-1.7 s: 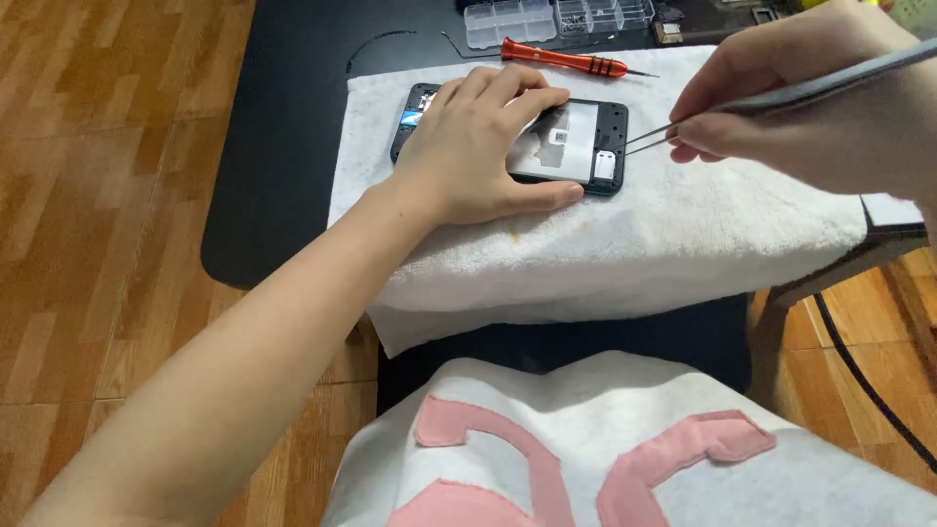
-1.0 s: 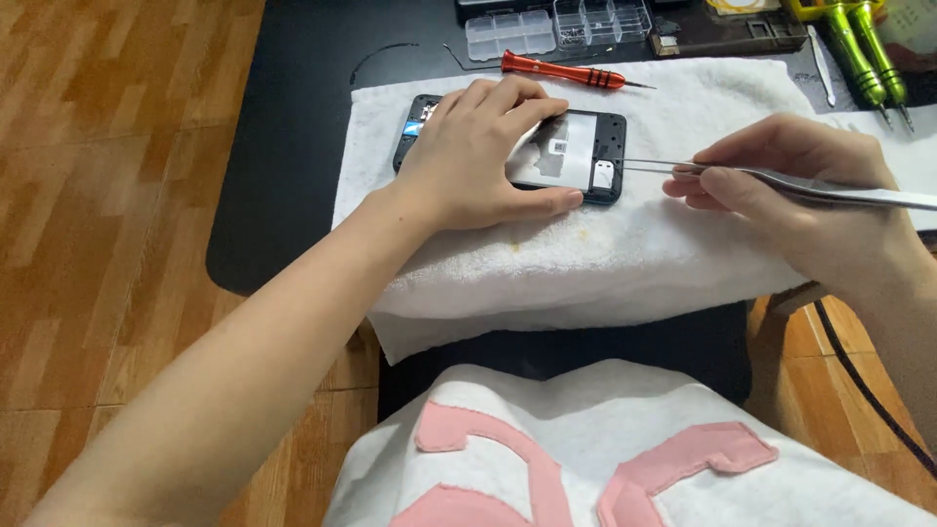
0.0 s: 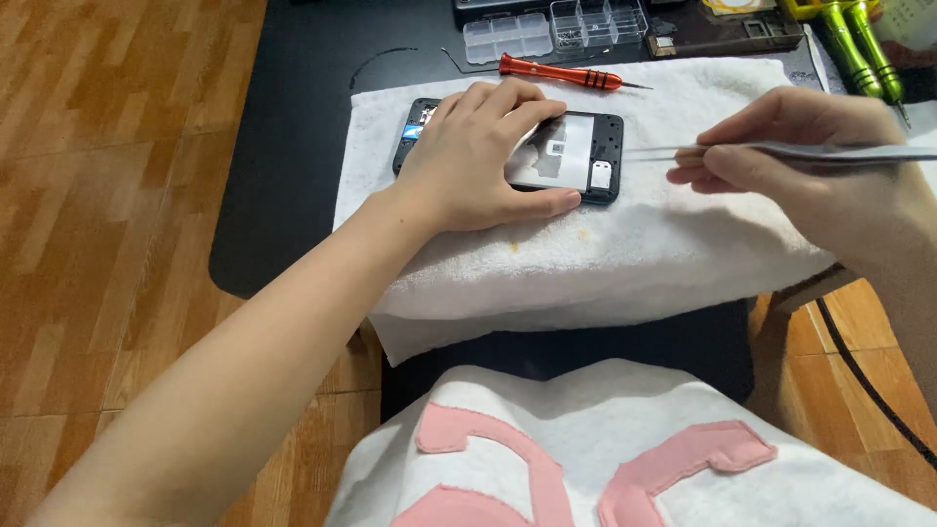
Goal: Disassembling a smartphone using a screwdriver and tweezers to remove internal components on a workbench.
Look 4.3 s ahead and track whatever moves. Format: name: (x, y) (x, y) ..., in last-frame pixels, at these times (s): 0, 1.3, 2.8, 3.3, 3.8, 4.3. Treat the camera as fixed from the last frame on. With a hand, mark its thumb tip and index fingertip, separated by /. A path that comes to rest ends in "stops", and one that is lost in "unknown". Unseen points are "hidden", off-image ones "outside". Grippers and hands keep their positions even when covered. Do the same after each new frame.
dark blue smartphone with back cover removed: (508, 151) (516, 151) (496, 135) (496, 146) (496, 134) (498, 37)
long metal tweezers: (798, 152) (805, 99) (774, 177) stops
left hand: (575, 199)/(559, 111) (554, 204)/(560, 74) (423, 164)/(407, 42) (323, 132)/(341, 82) (380, 126)/(413, 122) outside
right hand: (702, 156)/(703, 155) (716, 108)/(710, 104) (475, 192)/(454, 70) (476, 209)/(437, 128) (482, 183)/(438, 80) (485, 65)/outside

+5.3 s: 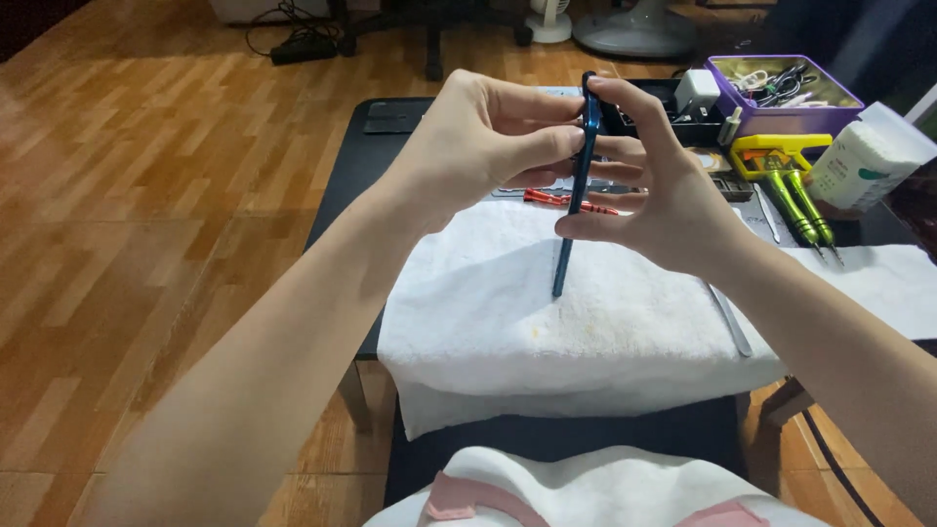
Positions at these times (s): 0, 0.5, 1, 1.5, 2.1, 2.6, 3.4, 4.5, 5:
dark blue smartphone with back cover removed: (578, 190) (585, 191) (579, 192) (578, 195) (576, 193) (573, 195) (578, 197) (564, 196) (547, 197)
left hand: (583, 141)/(591, 110) (595, 124)/(601, 101) (582, 116)/(580, 118) (577, 122)/(576, 121) (582, 109)/(568, 124) (577, 102)/(571, 116) (582, 100)/(577, 95) (550, 106)/(576, 99) (529, 103)/(552, 85)
right hand: (564, 235)/(590, 93) (573, 237)/(596, 93) (567, 237)/(585, 98) (567, 240)/(580, 104) (566, 236)/(579, 100) (568, 237)/(574, 99) (575, 103)/(539, 74) (535, 118)/(507, 120) (511, 101)/(498, 130)

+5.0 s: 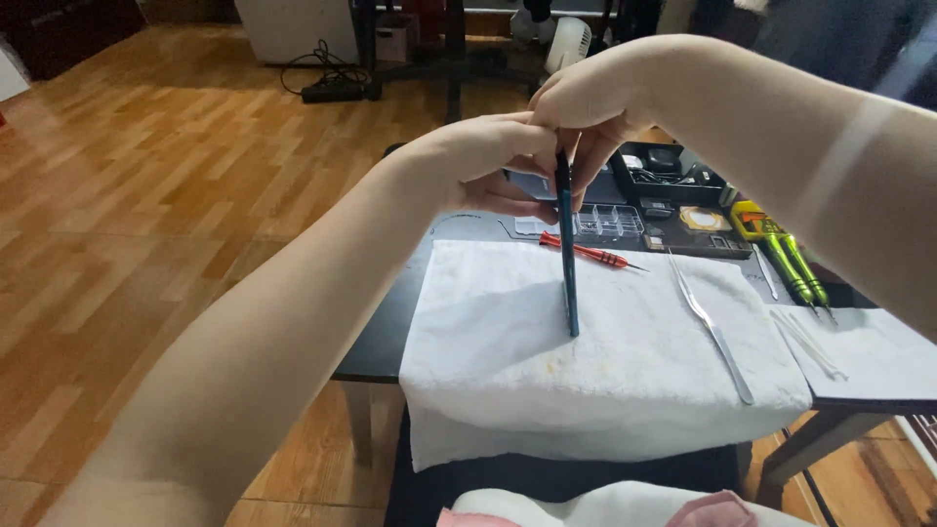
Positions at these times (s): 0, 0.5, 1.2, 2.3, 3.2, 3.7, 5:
dark blue smartphone with back cover removed: (567, 240) (543, 253) (517, 276) (527, 261) (562, 277) (569, 285) (561, 292)
left hand: (557, 160)/(575, 145) (521, 163)/(534, 154) (442, 241)/(465, 183) (441, 237)/(453, 205) (518, 222)/(493, 202) (528, 215)/(517, 201) (530, 238)/(520, 192)
right hand: (539, 157)/(526, 180) (501, 162)/(509, 186) (476, 284)/(466, 179) (488, 279)/(471, 212) (519, 229)/(500, 243) (538, 215)/(539, 243) (548, 235)/(529, 238)

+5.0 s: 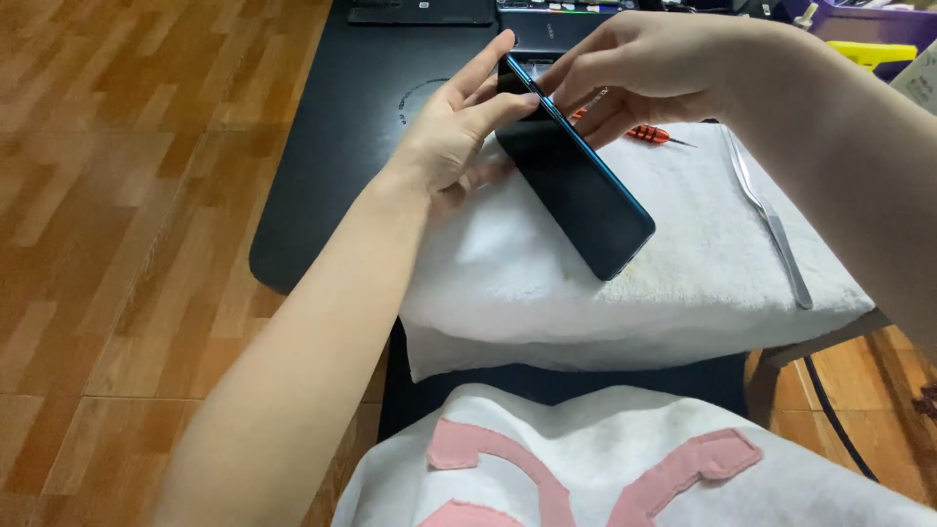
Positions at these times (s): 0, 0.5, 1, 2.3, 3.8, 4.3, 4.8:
dark blue smartphone with back cover removed: (571, 176) (573, 173) (571, 174) (572, 174) (578, 174) (566, 181) (533, 161)
left hand: (532, 100)/(518, 32) (535, 97)/(524, 36) (526, 98)/(509, 31) (525, 90)/(528, 51) (567, 56)/(568, 46) (515, 94)/(526, 45) (451, 155)/(432, 93)
right hand: (557, 96)/(530, 103) (554, 96)/(536, 107) (537, 86)/(537, 106) (532, 81)/(522, 102) (552, 99)/(519, 84) (587, 158)/(547, 82) (639, 199)/(561, 162)

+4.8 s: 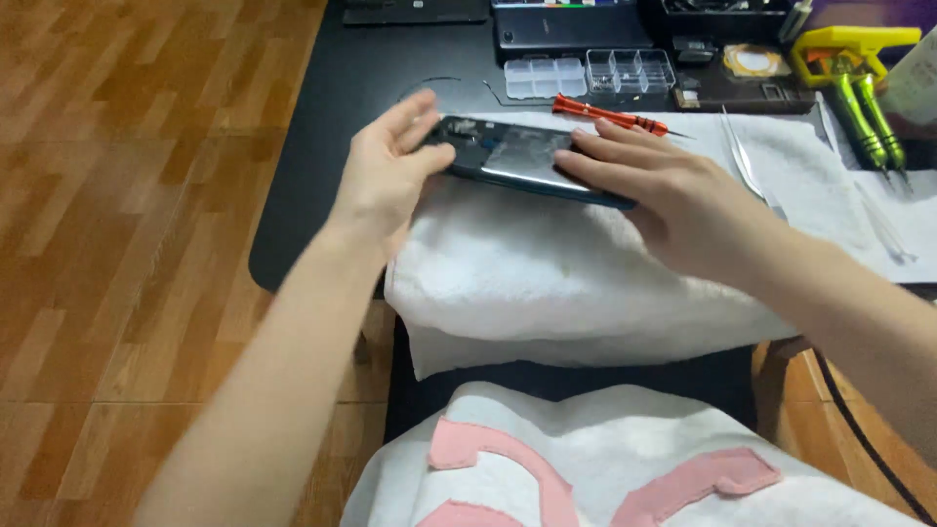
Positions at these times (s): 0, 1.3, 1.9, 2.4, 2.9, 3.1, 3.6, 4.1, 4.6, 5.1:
dark blue smartphone with back cover removed: (533, 161) (532, 179) (535, 180) (532, 183) (530, 182) (530, 180) (533, 176) (577, 131) stops
long metal tweezers: (764, 196) (880, 185) (828, 196) (811, 174) (811, 175) (815, 175) (816, 176) (868, 180) (855, 183) (858, 183)
left hand: (450, 157)/(430, 95) (613, 241)/(618, 144) (615, 247)/(619, 147) (614, 246)/(616, 163) (619, 251)/(620, 149) (618, 249)/(625, 152) (624, 242)/(629, 149) (657, 148)/(640, 103) stops
right hand: (642, 197)/(562, 162) (834, 158)/(867, 145) (747, 173)/(731, 176) (737, 161)/(735, 172) (736, 161)/(730, 173) (738, 160)/(732, 172) (744, 160)/(735, 174) (822, 148)/(777, 153) (812, 156)/(770, 160) (810, 154)/(773, 159)

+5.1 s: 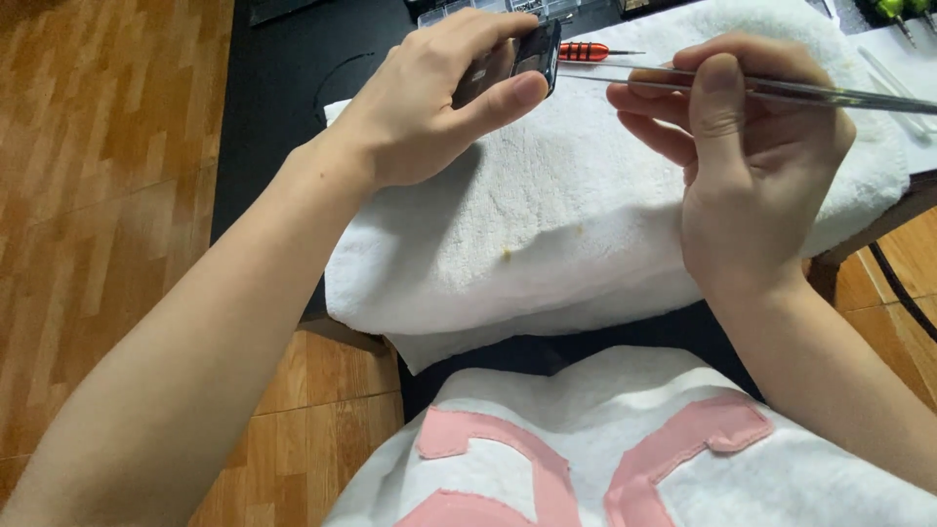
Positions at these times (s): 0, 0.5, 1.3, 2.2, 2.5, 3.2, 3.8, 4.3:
dark blue smartphone with back cover removed: (473, 79) (473, 76) (481, 90) (451, 147) (451, 147) (438, 149) (409, 144) (438, 165)
long metal tweezers: (754, 88) (763, 84) (778, 80) (695, 106) (671, 102) (707, 112) hidden hidden
left hand: (532, 85)/(535, 28) (535, 78)/(535, 23) (552, 99)/(544, 31) (460, 111)/(454, 34) (333, 207)/(314, 107) (349, 211)/(301, 94) (246, 169)/(263, 92) (166, 218)/(197, 96)
right hand: (712, 54)/(684, 66) (714, 50)/(686, 65) (713, 54)/(690, 71) (718, 112)/(697, 100) (695, 97)/(678, 41) (445, 212)/(411, 94) (442, 226)/(375, 72) (474, 287)/(398, 46)

